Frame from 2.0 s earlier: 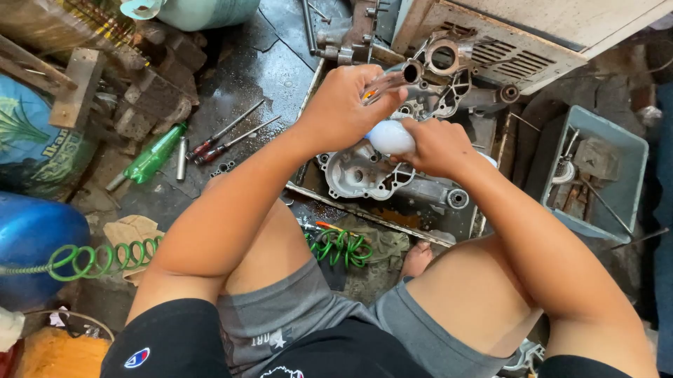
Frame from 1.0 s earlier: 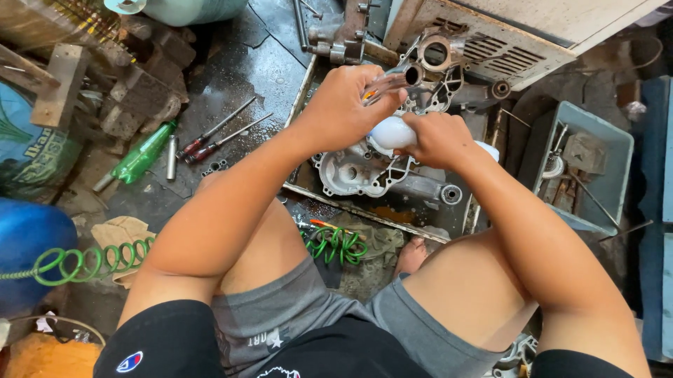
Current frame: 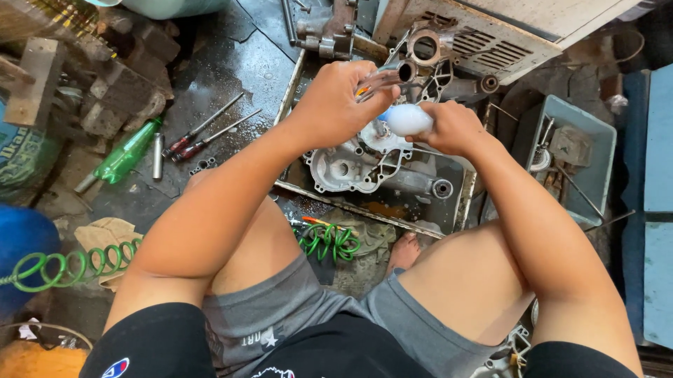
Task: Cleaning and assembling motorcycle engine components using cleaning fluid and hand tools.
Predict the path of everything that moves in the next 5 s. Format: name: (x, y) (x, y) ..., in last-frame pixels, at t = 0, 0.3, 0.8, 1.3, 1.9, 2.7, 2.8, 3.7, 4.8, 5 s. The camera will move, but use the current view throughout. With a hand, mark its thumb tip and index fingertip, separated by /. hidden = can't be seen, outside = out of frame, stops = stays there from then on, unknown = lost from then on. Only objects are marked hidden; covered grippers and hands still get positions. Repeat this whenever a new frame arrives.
white plastic bottle with blue cap: (417, 122) (463, 104) (519, 116) (530, 101) (549, 76) hidden hidden (241, 164) (249, 180) (248, 181)
bent chrome pipe: (379, 82) (381, 94) (387, 135) (376, 165) (375, 176) stops
metal air blow gun: (289, 220) (289, 220) (289, 220) (289, 220) (289, 220) (289, 220) (289, 220) (270, 206) (310, 214) (308, 215)
green coiled air hose: (124, 255) (124, 255) (124, 255) (124, 255) (124, 255) (124, 255) (124, 255) (124, 255) (243, 221) (243, 219)
left hand: (395, 89)/(366, 105) (398, 100)/(371, 115) (402, 145)/(387, 143) (398, 187)/(387, 180) (382, 196)/(399, 177) unknown
right hand: (407, 141)/(416, 120) (448, 92)/(479, 58) (540, 85)/(613, 64) (584, 59)/outside (559, 46)/(663, 18) unknown

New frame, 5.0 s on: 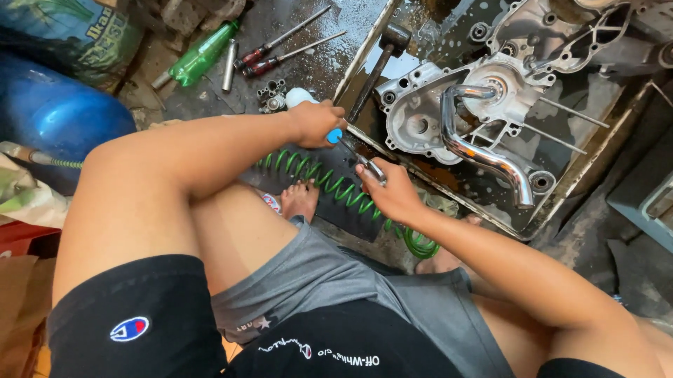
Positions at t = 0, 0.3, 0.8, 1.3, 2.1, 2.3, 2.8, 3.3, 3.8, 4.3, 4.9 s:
white plastic bottle with blue cap: (312, 113) (312, 115) (314, 121) (318, 124) (319, 124) (319, 124) (322, 131) (321, 130) (325, 125) (315, 118) (299, 113)
metal air blow gun: (369, 168) (368, 168) (363, 165) (367, 153) (367, 154) (366, 154) (363, 150) (363, 149) (378, 152) (337, 173) (345, 153)
green coiled air hose: (300, 167) (297, 166) (296, 167) (292, 165) (294, 165) (294, 165) (293, 165) (293, 166) (293, 167) (286, 161) (268, 157)
left hand: (331, 143)/(337, 130) (332, 144)/(338, 132) (333, 148)/(339, 139) (335, 144)/(342, 130) (337, 143)/(342, 132) (336, 143)/(342, 132) (313, 140)/(338, 122) (319, 142)/(340, 122) (341, 127)/(347, 124) (337, 112)/(342, 113) (324, 99)/(331, 99)
right hand: (360, 166)/(363, 187) (358, 167)/(360, 188) (356, 165)/(357, 185) (356, 159)/(362, 183) (356, 160)/(363, 182) (355, 159)/(362, 181) (353, 156)/(359, 179) (353, 154)/(360, 178) (370, 151)/(372, 170) (324, 195)/(336, 167) (308, 120)/(326, 95)

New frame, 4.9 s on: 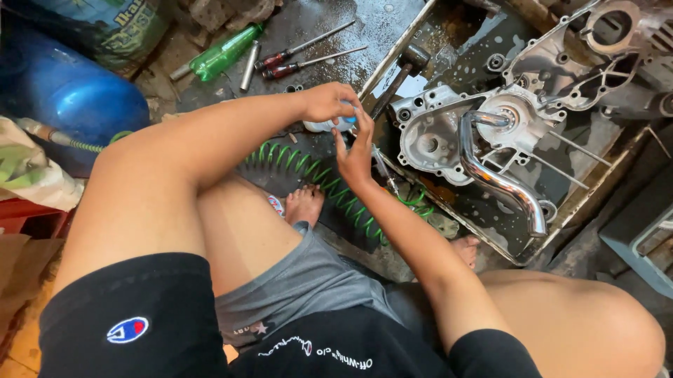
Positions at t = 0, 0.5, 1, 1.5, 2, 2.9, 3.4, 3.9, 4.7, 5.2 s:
white plastic bottle with blue cap: (327, 123) (325, 113) (324, 116) (351, 94) (324, 140) (338, 142) (353, 119) (351, 122) outside outside
left hand: (354, 113)/(359, 113) (342, 85)/(357, 89) (331, 18)/(333, 7) outside (313, 67)/(292, 41) (315, 86)/(317, 68) (325, 87)/(321, 72) (339, 42)/(323, 34) outside outside/(662, 27)
right hand: (337, 131)/(359, 110) (330, 112)/(351, 91) (332, 94)/(362, 79) (377, 76)/(405, 71) (316, 111)/(348, 98) (365, 108)/(397, 106) (378, 84)/(411, 81) (355, 92)/(388, 78) outside outside

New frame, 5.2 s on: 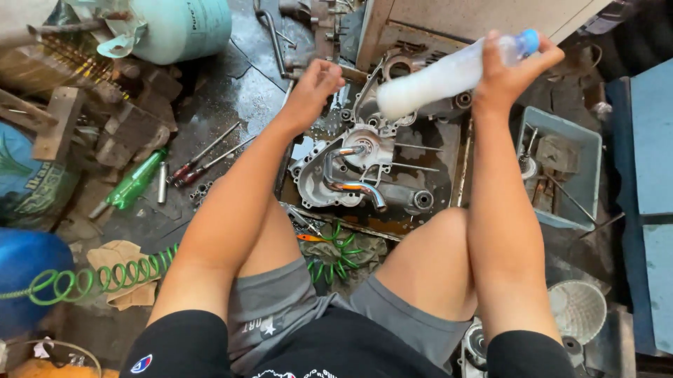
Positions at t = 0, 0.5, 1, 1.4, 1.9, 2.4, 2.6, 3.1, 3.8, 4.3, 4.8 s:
white plastic bottle with blue cap: (454, 73) (403, 78) (384, 75) (369, 69) (547, 56) (555, 84) (595, 95) (495, 109) (519, 115) (432, 141) (437, 189)
left hand: (340, 67)/(342, 72) (378, 106)/(366, 66) (362, 80)/(343, 60) (348, 73)/(330, 57) (369, 90)/(362, 58) (351, 69)/(352, 58) (348, 64)/(347, 58) (353, 72)/(353, 75) (360, 79)/(353, 81) (381, 143)/(378, 120) (350, 138)/(343, 130)
right hand: (507, 32)/(538, 42) (447, 44)/(464, 64) (432, 50)/(447, 72) (446, 52)/(436, 67) (543, 23)/(628, 25) (655, 78)/(658, 68) (658, 63)/(663, 54) (479, 92)/(519, 74) (494, 99)/(539, 85) (418, 120)/(442, 85) (415, 202)/(416, 171)

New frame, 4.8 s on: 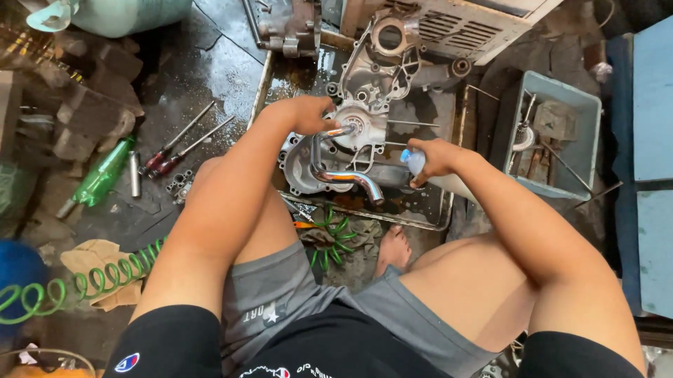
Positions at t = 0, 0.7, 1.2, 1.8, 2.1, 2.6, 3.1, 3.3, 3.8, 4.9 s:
white plastic bottle with blue cap: (436, 173) (424, 151) (423, 161) (442, 139) (439, 135) (429, 131) (389, 124) (379, 120) (414, 107) (189, 104)
left hand: (338, 123)/(329, 113) (337, 127)/(329, 116) (338, 127)/(332, 115) (347, 140)/(341, 126) (346, 138)/(339, 126) (341, 134)/(333, 124) (314, 123)/(310, 118) (298, 121)/(298, 117) (287, 120)/(287, 117) (198, 101)/(176, 86)
right hand: (413, 189)/(412, 154) (400, 161)/(399, 128) (390, 170)/(395, 138) (405, 168)/(399, 132) (422, 159)/(413, 121) (404, 151)/(402, 122) (368, 146)/(365, 120) (358, 142)/(354, 118) (387, 126)/(383, 108) (409, 173)/(394, 147)

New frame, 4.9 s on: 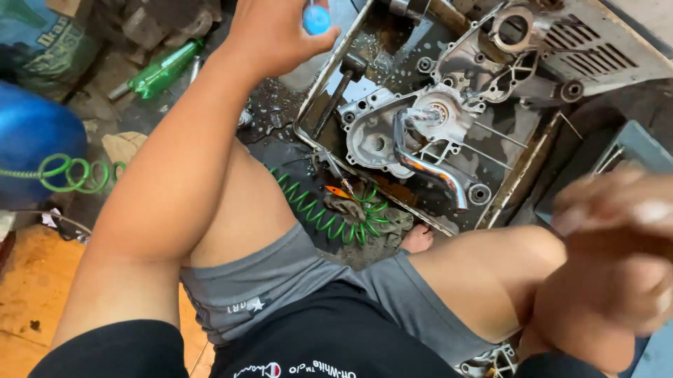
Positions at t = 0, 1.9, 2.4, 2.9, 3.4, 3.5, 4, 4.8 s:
white plastic bottle with blue cap: (310, 42) hidden hidden hidden (340, 50) (378, 72) (409, 114) (414, 80)
metal air blow gun: (332, 168) (246, 95) (181, 72) hidden hidden hidden hidden (263, 38)
green coiled air hose: (294, 194) (207, 168) (195, 180) (244, 142) stops
orange-handled brush: (340, 192) (271, 85) (214, 112) (283, 58) (593, 81) (606, 74) (610, 87) (455, 94)
right hand: (589, 231)/(584, 196) (245, 94)/(249, 101) (196, 75)/(197, 84) (249, 31)/(249, 33) (631, 57)/(610, 110) (643, 60)/(626, 113) (619, 106)/(602, 123) (469, 98)/(463, 107)

